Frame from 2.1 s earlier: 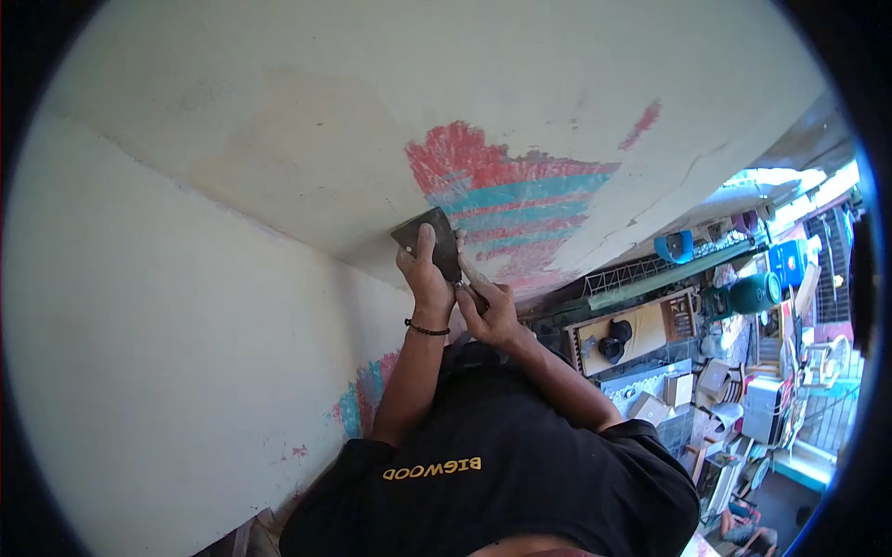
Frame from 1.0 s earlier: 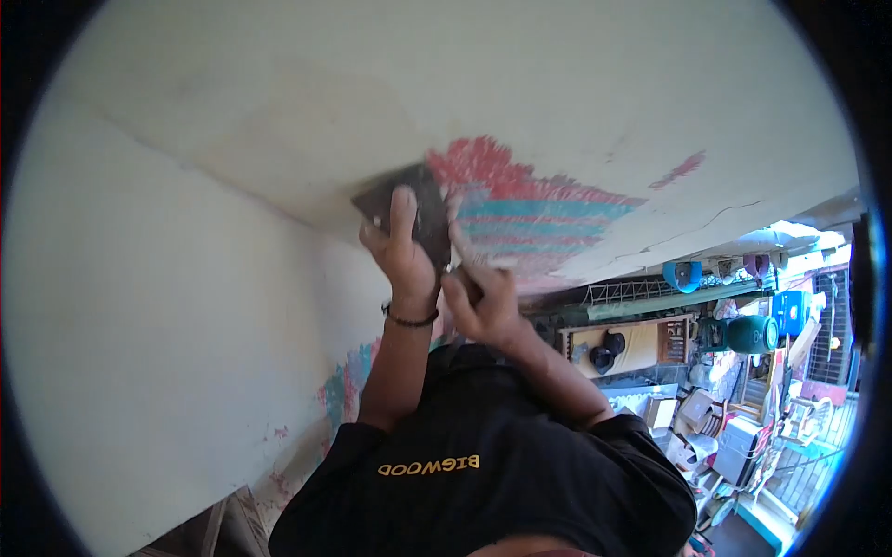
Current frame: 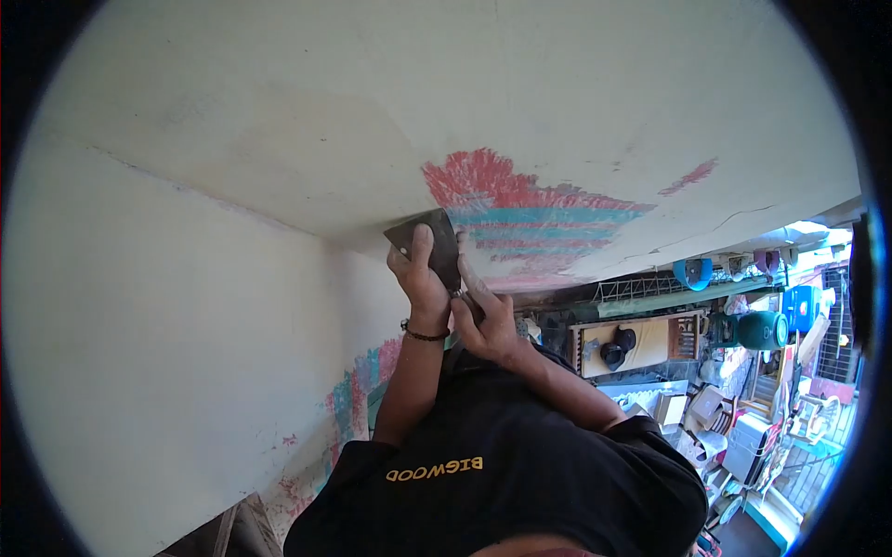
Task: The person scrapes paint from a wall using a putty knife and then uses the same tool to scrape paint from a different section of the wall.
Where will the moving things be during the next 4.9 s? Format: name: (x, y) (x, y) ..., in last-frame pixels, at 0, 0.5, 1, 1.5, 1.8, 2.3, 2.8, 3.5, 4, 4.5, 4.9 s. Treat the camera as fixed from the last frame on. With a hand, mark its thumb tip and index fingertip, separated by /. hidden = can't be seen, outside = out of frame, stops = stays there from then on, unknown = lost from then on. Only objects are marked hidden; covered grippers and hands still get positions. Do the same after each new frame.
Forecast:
putty knife with wooden handle: (446, 266) (458, 267) (438, 236) (516, 300) (507, 280) (484, 263) (491, 264) (498, 257) (491, 264) (495, 266) (499, 268)
left hand: (424, 228)/(428, 220) (434, 227)/(441, 220) (398, 178)/(424, 173) (462, 276)/(458, 272) (499, 288)/(500, 287) (479, 251)/(517, 262) (523, 271)/(517, 259) (511, 274)/(503, 258) (505, 283)/(495, 265) stops
right hand: (464, 300)/(465, 257) (473, 303)/(477, 260) (465, 285)/(466, 224) (539, 318)/(541, 311) (540, 294)/(562, 283) (526, 327)/(516, 313) (489, 287)/(489, 284) (487, 292)/(486, 293) (463, 292)/(470, 294) (481, 303)/(482, 302) (472, 309)/(479, 314)

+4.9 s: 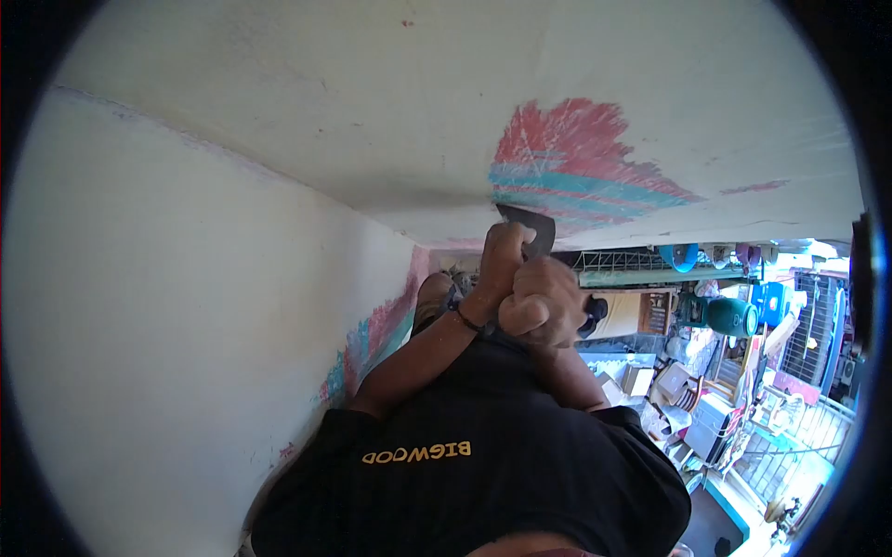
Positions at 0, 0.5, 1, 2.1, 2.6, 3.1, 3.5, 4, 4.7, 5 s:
left hand: (537, 257)/(528, 240) (526, 254)/(519, 240) (534, 258)/(517, 230) (528, 248)/(515, 231) (531, 249)/(521, 234) (536, 248)/(520, 233) (537, 246)/(523, 229) (524, 248)/(514, 231) stops
right hand: (526, 292)/(528, 296) (510, 257)/(513, 267) (515, 278)/(520, 280) (524, 269)/(517, 274) (530, 316)/(525, 307) (539, 308)/(529, 303) (536, 289)/(531, 294) (517, 277)/(518, 283) (515, 284)/(516, 285) (518, 273)/(515, 273)

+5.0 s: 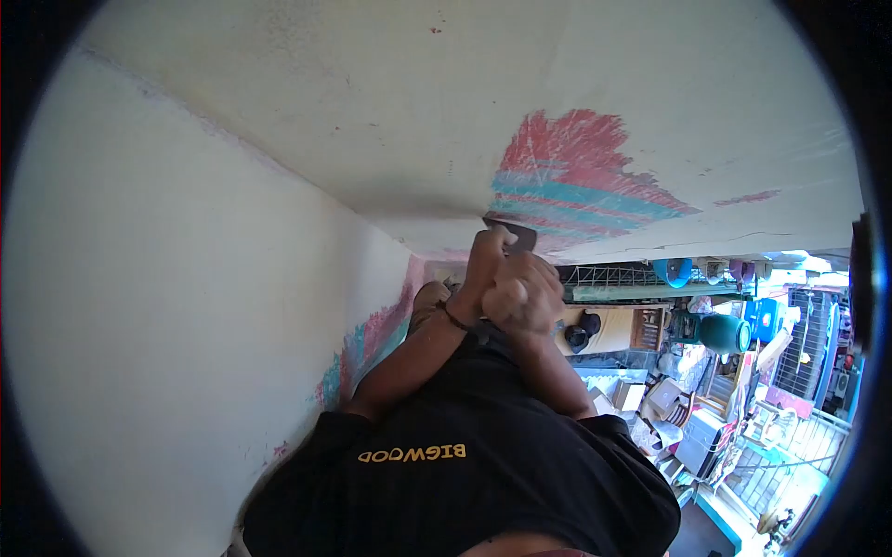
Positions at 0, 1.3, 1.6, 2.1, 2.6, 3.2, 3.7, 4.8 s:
putty knife with wooden handle: (523, 245) (530, 253) (529, 253) (545, 252) (542, 253) (537, 245) (550, 261) (459, 258)
left hand: (523, 250)/(513, 241) (526, 258)/(516, 248) (523, 264)/(512, 243) (544, 260)/(532, 247) (538, 259)/(528, 246) (531, 257)/(523, 247) (531, 237)/(532, 240) (461, 230)/(463, 231)
right hand: (519, 277)/(516, 279) (515, 312)/(521, 303) (506, 301)/(515, 297) (550, 301)/(539, 288) (506, 304)/(529, 299) (516, 289)/(526, 288) (566, 294)/(566, 307) (471, 238)/(459, 262)

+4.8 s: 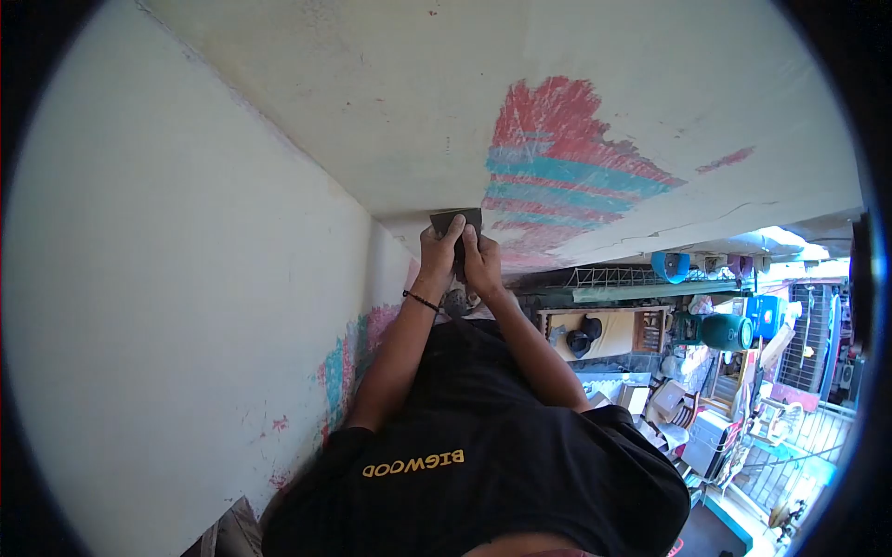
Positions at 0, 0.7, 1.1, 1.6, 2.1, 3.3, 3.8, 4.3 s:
right hand: (470, 227)/(459, 251) (470, 223)/(465, 245) (466, 225)/(466, 243) (464, 224)/(464, 244) (463, 225)/(463, 246) (464, 225)/(466, 244) (466, 216)/(468, 232) (463, 221)/(466, 240)

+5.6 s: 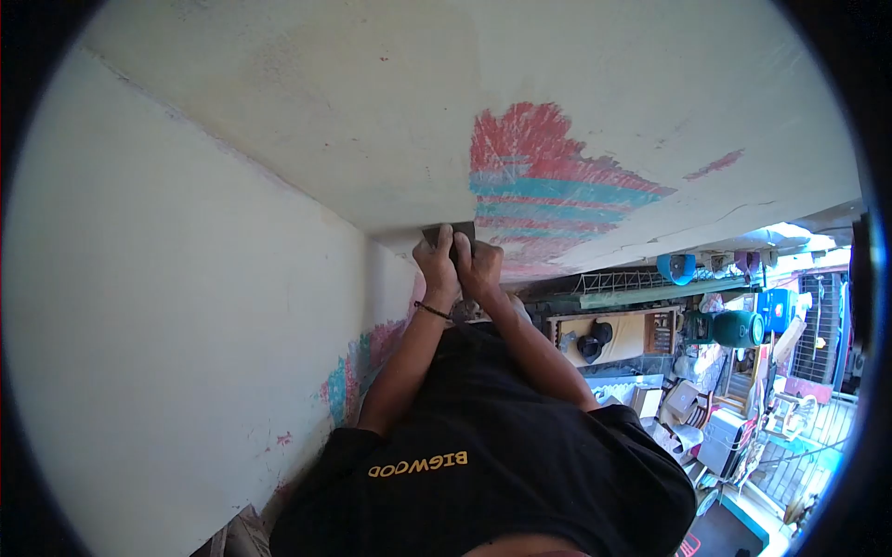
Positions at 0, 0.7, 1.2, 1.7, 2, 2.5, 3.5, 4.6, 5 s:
left hand: (446, 225)/(450, 224) (443, 227)/(448, 228) (444, 223)/(450, 225) (445, 217)/(448, 218) (445, 220)/(450, 218) (445, 219)/(451, 221) (441, 215)/(444, 216) (435, 206)/(444, 210) (439, 206)/(444, 206)
right hand: (459, 237)/(465, 253) (457, 237)/(463, 255) (455, 234)/(463, 253) (457, 225)/(464, 247) (457, 231)/(466, 252) (459, 232)/(465, 250) (455, 223)/(465, 246) (455, 218)/(463, 239) (456, 216)/(464, 235)

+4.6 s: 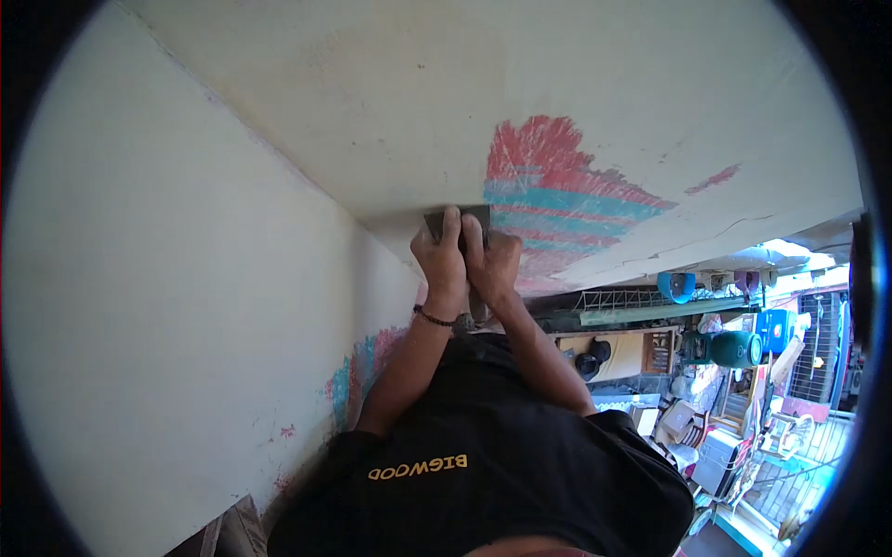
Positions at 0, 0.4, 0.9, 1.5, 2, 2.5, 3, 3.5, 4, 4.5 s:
left hand: (449, 212)/(457, 217) (452, 212)/(457, 213) (451, 198)/(459, 199) (449, 204)/(456, 204) (452, 200)/(460, 203) (447, 209)/(457, 213) (442, 210)/(452, 211) (442, 206)/(451, 207) (439, 202)/(447, 201) (439, 188)/(450, 190)
right hand: (467, 225)/(473, 246) (468, 223)/(474, 242) (469, 211)/(476, 234) (466, 217)/(474, 238) (469, 216)/(475, 235) (466, 224)/(470, 236) (461, 216)/(465, 235) (457, 217)/(463, 234) (460, 214)/(467, 231) (462, 199)/(471, 219)

